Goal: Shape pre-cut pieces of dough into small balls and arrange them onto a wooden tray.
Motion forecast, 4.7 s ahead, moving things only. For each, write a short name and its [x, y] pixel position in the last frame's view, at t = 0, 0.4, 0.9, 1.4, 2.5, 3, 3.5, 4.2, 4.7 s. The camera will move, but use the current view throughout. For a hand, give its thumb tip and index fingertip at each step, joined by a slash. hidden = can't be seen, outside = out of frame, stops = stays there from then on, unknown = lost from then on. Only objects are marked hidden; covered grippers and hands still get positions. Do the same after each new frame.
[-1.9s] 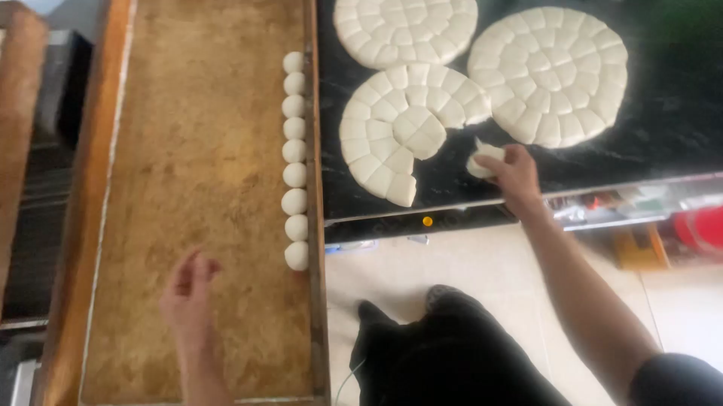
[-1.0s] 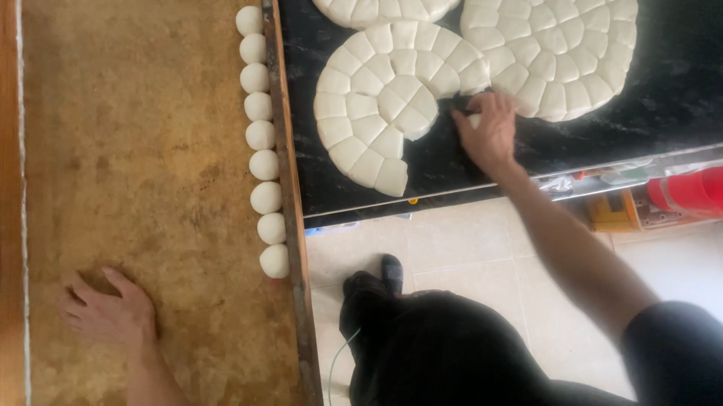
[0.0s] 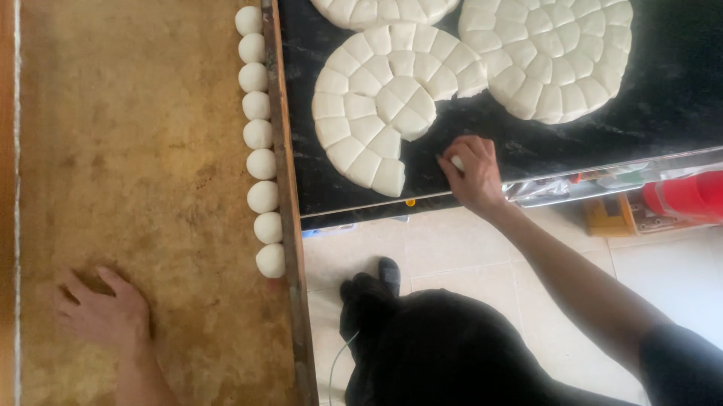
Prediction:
white dough piece: [459, 162] [466, 155] [500, 167] [304, 317] [292, 319] stops
white dough piece: [389, 177] [389, 177] [389, 177] [389, 177] [458, 237] [480, 149] [463, 163] [490, 142] [497, 137]
left hand: [102, 272]/[64, 270] [104, 266]/[69, 268] [116, 296]/[82, 302] [134, 291]/[99, 299] [126, 296]/[96, 303] [125, 294]/[91, 298] [120, 289]/[91, 295] stops
right hand: [444, 163]/[447, 161] [449, 153]/[454, 156] [480, 186]/[499, 154] [299, 351]/[274, 338] [449, 255]/[451, 230] [457, 146]/[472, 140] [445, 163]/[452, 158] [471, 142]/[480, 144] [480, 137]/[483, 141]

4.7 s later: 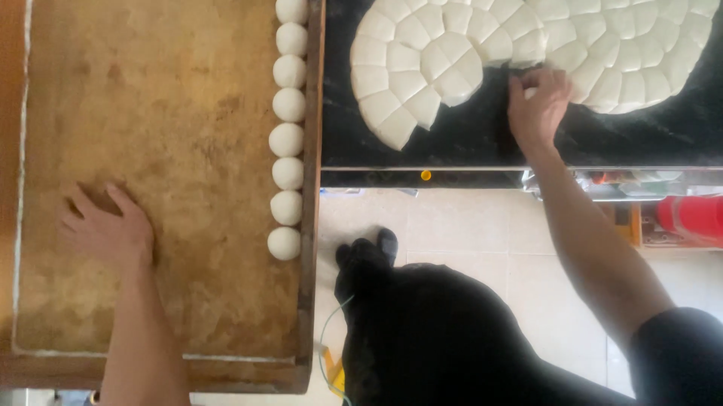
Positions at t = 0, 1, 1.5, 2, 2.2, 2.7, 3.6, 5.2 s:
white dough piece: [530, 94] [296, 291] [285, 278] stops
white dough piece: [424, 106] [424, 106] [440, 139] [464, 149] [515, 163] [538, 120] [502, 98] [487, 109]
right hand: [516, 88]/[519, 92] [299, 309]/[282, 284] [449, 147]/[452, 143] [456, 153]/[472, 146] [514, 173]/[554, 136] [526, 110]/[537, 111] [483, 98]/[492, 93] [470, 112]/[486, 95]

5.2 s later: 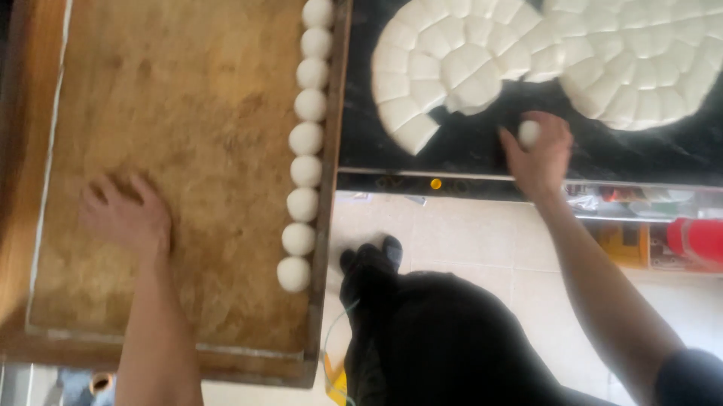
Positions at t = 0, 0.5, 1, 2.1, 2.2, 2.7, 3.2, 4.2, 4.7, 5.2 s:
white dough piece: [529, 133] [325, 253] [292, 306] stops
white dough piece: [415, 134] [415, 134] [415, 134] [539, 157] [556, 128] [552, 129] [542, 125] [536, 145] [331, 277] [276, 325]
right hand: [510, 134]/[530, 118] [336, 273]/[309, 242] [314, 243]/[310, 228] [529, 149]/[539, 147] [530, 125]/[549, 125] [530, 121]/[544, 119] [524, 118]/[532, 125] [523, 148]/[544, 128] [359, 285]/[334, 256] [387, 190]/[378, 173]

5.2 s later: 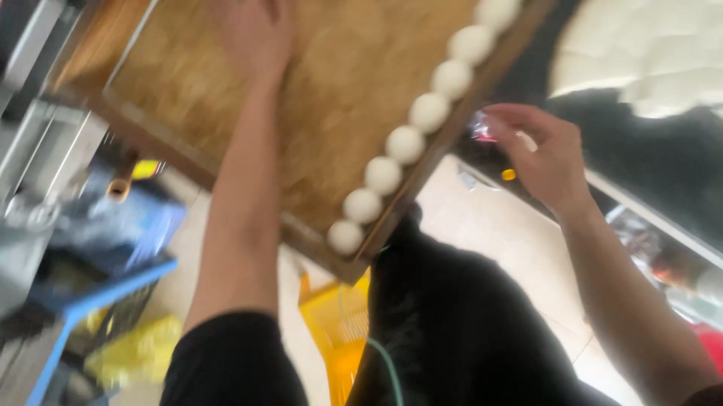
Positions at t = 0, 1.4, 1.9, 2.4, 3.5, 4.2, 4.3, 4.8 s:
white dough piece: [580, 74] [642, 135] [630, 146] [604, 131] [641, 136] outside outside outside
left hand: [264, 0]/outside [214, 25]/[184, 2] [220, 11]/outside [214, 10]/outside [215, 16]/outside [221, 33]/[191, 6] stops
right hand: [490, 132]/[487, 111] [625, 121]/[646, 121] [608, 130]/[627, 131] [588, 125]/[595, 125] [618, 128]/[624, 131] outside outside outside

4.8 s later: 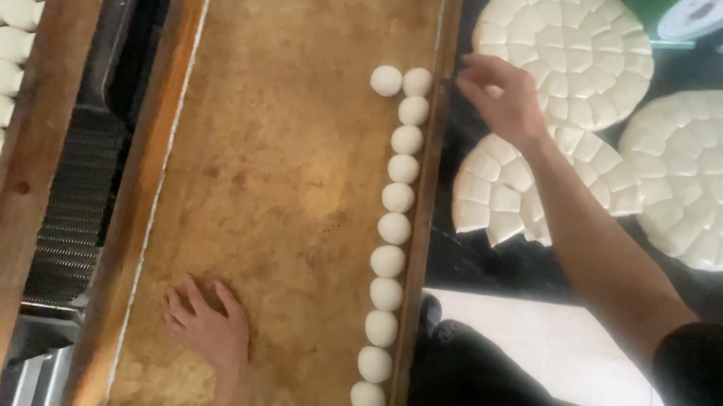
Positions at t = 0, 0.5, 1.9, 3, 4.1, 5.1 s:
white dough piece: [539, 230] [555, 218] [628, 216] [593, 223] [397, 113] [404, 93]
white dough piece: [576, 218] [576, 218] [576, 218] [576, 218] hidden [573, 185]
left hand: [221, 285]/[189, 277] [220, 247]/[191, 239] [215, 258]/[186, 256] [217, 263]/[189, 259] [226, 289]/[196, 282] [230, 271]/[202, 265]
right hand: [466, 89]/[468, 58] [562, 229]/[551, 234] [606, 205]/[620, 207] [581, 214]/[584, 213] [405, 124]/[402, 97] [567, 189]/[577, 191]

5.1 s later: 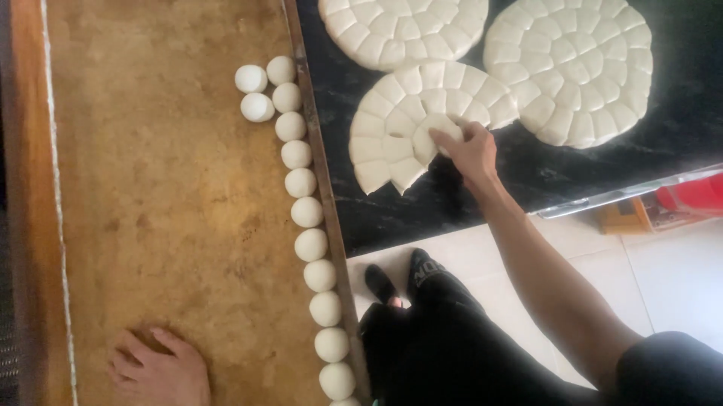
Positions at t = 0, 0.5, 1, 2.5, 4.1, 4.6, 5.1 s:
white dough piece: [443, 131] [509, 182] [506, 186] [503, 142] [264, 128] stops
white dough piece: [503, 111] [503, 111] [503, 111] [503, 111] [510, 122] [517, 109] [500, 133]
right hand: [437, 136]/[451, 135] [505, 177]/[511, 164] [490, 180]/[498, 178] [488, 138]/[494, 141] [516, 133]/[509, 138] [511, 111]/[535, 113] [481, 126]/[499, 112]

